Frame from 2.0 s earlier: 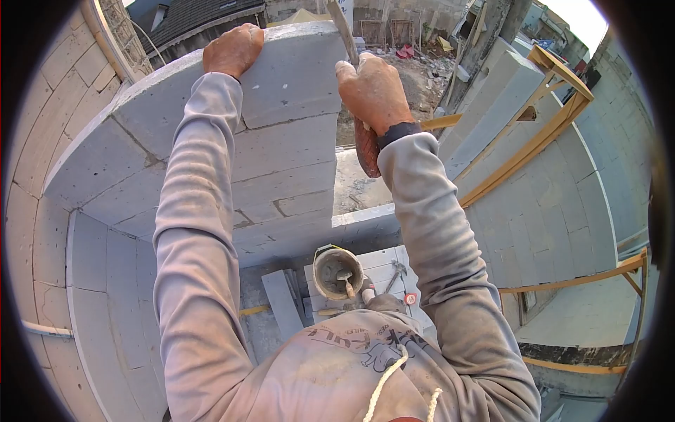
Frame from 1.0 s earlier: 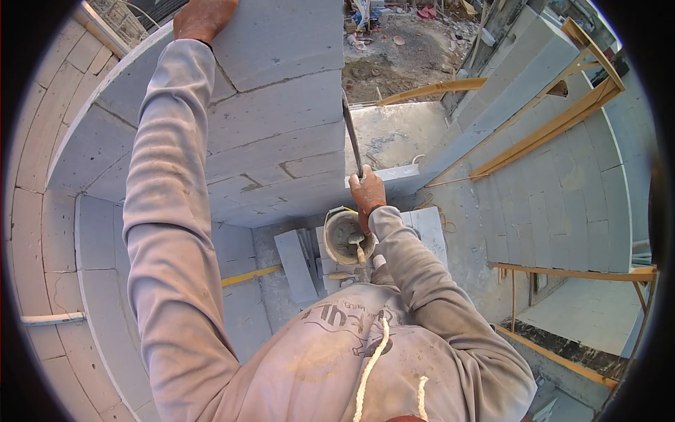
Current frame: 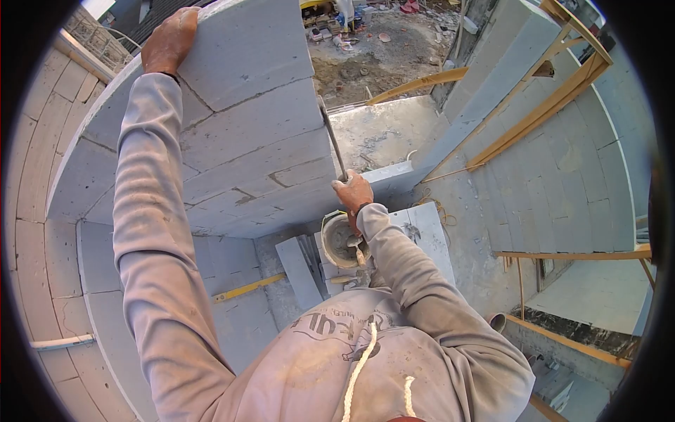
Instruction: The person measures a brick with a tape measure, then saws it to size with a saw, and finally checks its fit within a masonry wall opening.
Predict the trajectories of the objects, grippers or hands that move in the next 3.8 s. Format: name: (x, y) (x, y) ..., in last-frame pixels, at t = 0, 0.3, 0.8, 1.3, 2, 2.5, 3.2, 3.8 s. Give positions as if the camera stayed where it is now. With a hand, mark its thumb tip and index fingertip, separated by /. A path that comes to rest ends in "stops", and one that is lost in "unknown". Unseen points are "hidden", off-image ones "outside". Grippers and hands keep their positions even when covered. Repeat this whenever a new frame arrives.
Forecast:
machete with reddish-brown handle: (343, 171) (351, 154) (300, 15) outside outside outside outside outside
right hand: (335, 184)/(343, 178) (342, 168)/(351, 166) (280, 27)/(304, 28) outside outside outside outside/(302, 16) (283, 3)/(293, 17)

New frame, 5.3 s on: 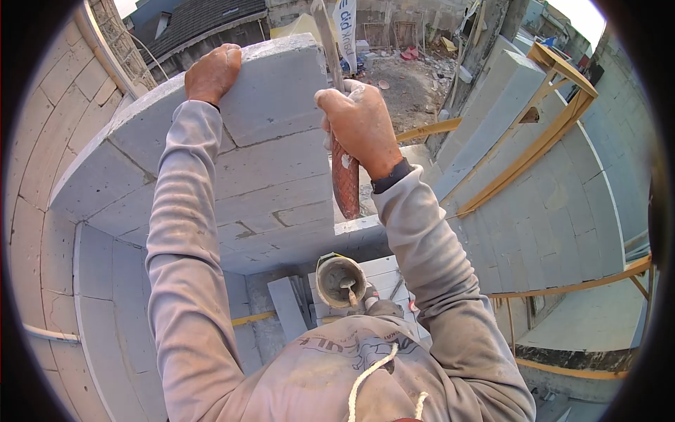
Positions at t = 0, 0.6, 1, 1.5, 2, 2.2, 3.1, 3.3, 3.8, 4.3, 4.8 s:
machete with reddish-brown handle: (340, 90) (375, 47) (359, 60) (360, 53) (366, 55) (332, 109) (336, 116) (368, 67) (373, 76) (378, 80) (370, 85)
right hand: (325, 104)/(326, 118) (356, 32)/(356, 49) (348, 62)/(343, 77) (347, 53)/(348, 71) (344, 62)/(337, 76) (327, 109)/(325, 120) (327, 118)/(329, 133) (351, 66)/(350, 83) (355, 77)/(355, 94) (351, 88)/(349, 105) (347, 88)/(340, 102)

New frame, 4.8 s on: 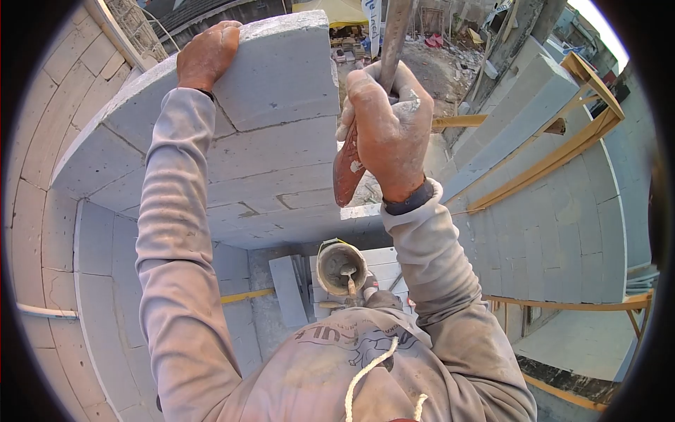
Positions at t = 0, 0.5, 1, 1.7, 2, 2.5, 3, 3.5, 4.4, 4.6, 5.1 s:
machete with reddish-brown handle: (387, 80) (357, 99) (343, 122) (375, 91) (344, 117) (358, 107) (345, 128) (347, 114) (351, 95) (343, 106) (339, 123)
right hand: (356, 83)/(348, 98) (342, 109)/(337, 123) (330, 130)/(333, 144) (352, 100)/(350, 117) (333, 127)/(334, 141) (343, 119)/(342, 132) (331, 136)/(330, 152) (352, 105)/(336, 139) (357, 90)/(340, 129) (349, 111)/(332, 143) (344, 124)/(332, 155)

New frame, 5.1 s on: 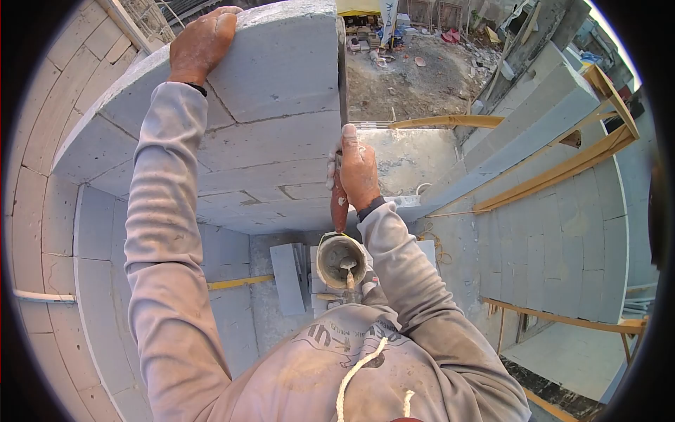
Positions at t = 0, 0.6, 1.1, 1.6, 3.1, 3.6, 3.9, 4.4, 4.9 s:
machete with reddish-brown handle: (344, 120) (365, 89) (357, 104) (341, 127) (371, 74) (350, 114) (368, 90) (353, 137) (350, 132)
right hand: (350, 122)/(335, 154) (369, 96)/(341, 128) (367, 113)/(338, 138) (344, 138)/(330, 159) (380, 67)/(353, 104) (357, 104)/(339, 138) (374, 86)/(351, 124) (350, 133)/(342, 159) (354, 130)/(339, 160)

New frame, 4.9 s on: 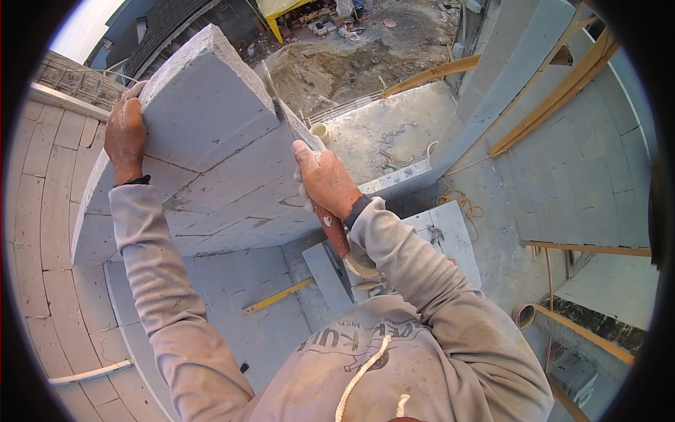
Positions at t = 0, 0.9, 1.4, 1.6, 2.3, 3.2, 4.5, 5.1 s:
machete with reddish-brown handle: (298, 146) (284, 138) (295, 149) (291, 144) (311, 148) (297, 142) (300, 136) (307, 155)
left hand: (130, 101)/(140, 82) (133, 99)/(143, 80) (131, 102)/(142, 85) (131, 99)/(143, 83) (130, 100)/(141, 84) (135, 102)/(144, 86) (137, 104)/(143, 101) (137, 105)/(142, 102)
right hand: (299, 143)/(301, 176) (287, 140)/(290, 177) (299, 153)/(301, 185) (298, 146)/(300, 183) (316, 148)/(315, 186) (304, 144)/(308, 183) (306, 146)/(303, 181) (310, 158)/(312, 185)

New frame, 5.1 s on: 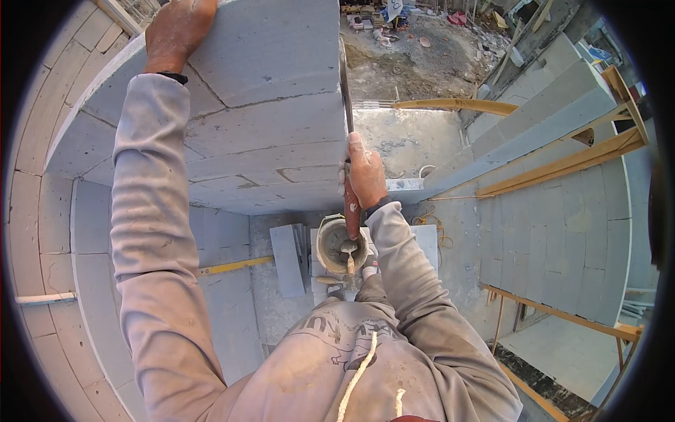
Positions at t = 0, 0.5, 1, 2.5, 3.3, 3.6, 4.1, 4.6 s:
machete with reddish-brown handle: (350, 131) (359, 116) (374, 114) (354, 145) (360, 125) (353, 132) (374, 117) (352, 137)
left hand: (211, 0)/(213, 2) outside (201, 1)/outside outside outside outside outside outside
right hand: (354, 134)/(342, 162) (365, 124)/(347, 155) (382, 122)/(352, 150) (365, 137)/(345, 169) (366, 131)/(348, 166) (361, 133)/(347, 167) (380, 125)/(350, 157) (362, 141)/(344, 170)

